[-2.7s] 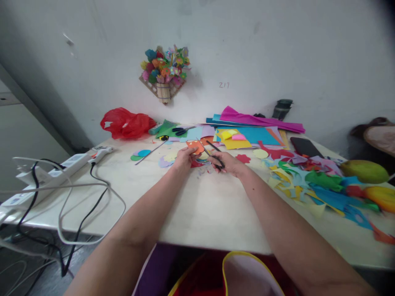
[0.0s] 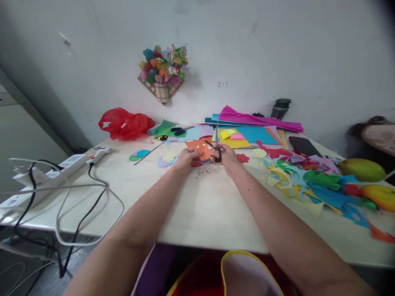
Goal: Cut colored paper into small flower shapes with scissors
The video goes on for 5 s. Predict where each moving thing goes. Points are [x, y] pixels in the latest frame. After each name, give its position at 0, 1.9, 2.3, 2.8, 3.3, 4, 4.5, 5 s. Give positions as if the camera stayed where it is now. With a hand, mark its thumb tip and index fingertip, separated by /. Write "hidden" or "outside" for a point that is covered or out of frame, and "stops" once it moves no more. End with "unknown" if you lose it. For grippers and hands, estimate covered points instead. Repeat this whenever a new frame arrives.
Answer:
black-handled scissors: [218, 146] [213, 164] [213, 163] [213, 163] [213, 163] [212, 163] [219, 158] [219, 157]
orange paper flower: [203, 151] hidden [198, 151] stops
right hand: [209, 150]/[214, 147] [213, 173]/[215, 169] [212, 173]/[214, 169] [212, 172]/[213, 169] [211, 171]/[213, 169] [210, 172]/[213, 169] [215, 166]/[217, 164] [214, 163]/[219, 162]

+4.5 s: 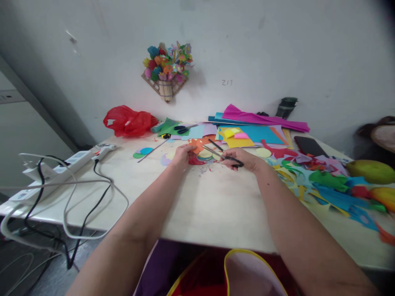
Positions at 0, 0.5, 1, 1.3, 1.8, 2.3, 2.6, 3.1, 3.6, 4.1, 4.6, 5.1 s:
black-handled scissors: [222, 156] [223, 155] [219, 157] [217, 158] [216, 157] [216, 157] [216, 158] [216, 157] [217, 158] [228, 153] [220, 151] [219, 149]
orange paper flower: [196, 146] [199, 148] [199, 147] [199, 148] [200, 148] [200, 148] [200, 148] [200, 148] [200, 148] [200, 148] [209, 158] [209, 153]
left hand: [196, 147]/[195, 145] [199, 149]/[198, 147] [199, 148]/[198, 147] [199, 148]/[198, 147] [200, 149]/[199, 147] [200, 149]/[199, 147] [200, 149]/[199, 147] [199, 149]/[198, 147] [200, 149]/[199, 147] [200, 150]/[198, 148] [209, 160]/[205, 158] [208, 155]/[201, 155]
right hand: [219, 165]/[221, 163] [217, 162]/[222, 161] [213, 164]/[218, 162] [211, 163]/[217, 162] [209, 162]/[216, 163] [209, 162]/[215, 162] [210, 163]/[214, 162] [211, 163]/[214, 162] [211, 163]/[216, 163] [224, 158]/[228, 159] [213, 158]/[215, 148] [213, 154]/[216, 146]

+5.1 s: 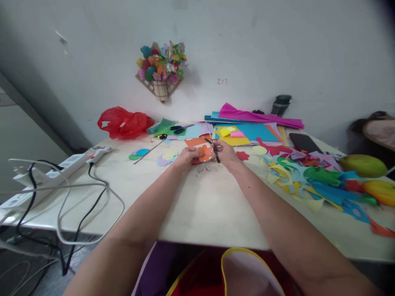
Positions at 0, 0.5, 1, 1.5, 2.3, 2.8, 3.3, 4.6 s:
black-handled scissors: [215, 148] [217, 152] [220, 159] [214, 162] [213, 161] stops
orange paper flower: [205, 153] [194, 146] [192, 146] [197, 148] stops
left hand: [204, 155]/[198, 155] [194, 147]/[190, 148] [192, 147]/[189, 146] [196, 149]/[193, 148] [198, 151]/[196, 149] [198, 151]/[197, 150] [198, 150]/[196, 149] [195, 149]/[193, 148]
right hand: [209, 153]/[212, 146] [211, 157]/[215, 156] [217, 167]/[220, 166] [212, 170]/[215, 167] [210, 170]/[213, 167] stops

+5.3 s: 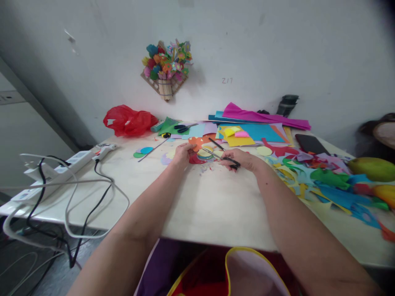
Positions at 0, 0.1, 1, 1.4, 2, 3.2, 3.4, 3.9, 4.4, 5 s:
black-handled scissors: [221, 158] [222, 157] [214, 155] [214, 155] [213, 154] [213, 154] [213, 154] [213, 155] [217, 155] [220, 162]
right hand: [217, 165]/[223, 164] [217, 162]/[223, 163] [207, 157]/[212, 160] [206, 156]/[211, 159] [206, 156]/[210, 158] [205, 156]/[211, 157] [206, 157]/[210, 157] [206, 155]/[209, 159] [210, 157]/[217, 160] [218, 170]/[220, 168]

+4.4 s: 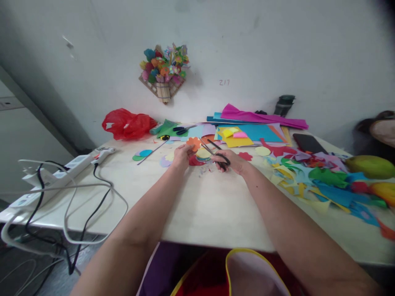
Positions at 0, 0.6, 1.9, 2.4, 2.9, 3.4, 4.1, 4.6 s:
black-handled scissors: [215, 156] [219, 163] [217, 165] [216, 165] [222, 158] [219, 149] stops
orange paper flower: [193, 145] [195, 152] [198, 157] [197, 156] [193, 150] [199, 152] [207, 154] [203, 149]
left hand: [194, 145]/[191, 145] [195, 153]/[196, 150] [197, 159]/[194, 156] [196, 157]/[193, 156] [192, 150]/[193, 149] unknown
right hand: [209, 158]/[216, 161] [217, 172]/[219, 169] [216, 174]/[218, 171] [215, 175]/[217, 171] [219, 165]/[221, 164] [211, 157]/[215, 150] [209, 154]/[213, 147] [208, 154]/[213, 149]

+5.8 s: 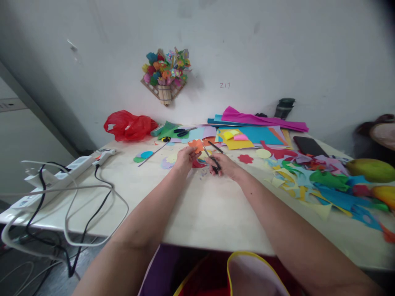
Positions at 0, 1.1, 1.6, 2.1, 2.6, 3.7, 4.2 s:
black-handled scissors: [211, 159] [211, 159] [211, 159] [212, 159] [218, 159] [216, 165] [216, 166]
orange paper flower: [196, 147] [197, 148] [197, 148] [197, 148] [195, 147] [199, 157] [200, 158]
left hand: [196, 148]/[193, 148] [197, 149]/[193, 147] [197, 148]/[193, 147] [197, 148]/[194, 146] [195, 148]/[190, 148] [198, 158]/[197, 155] [198, 158]/[198, 156]
right hand: [203, 160]/[208, 163] [203, 160]/[207, 163] [203, 162]/[208, 163] [204, 161]/[208, 164] [212, 163]/[217, 166] [216, 175]/[217, 172] [216, 176]/[216, 172]

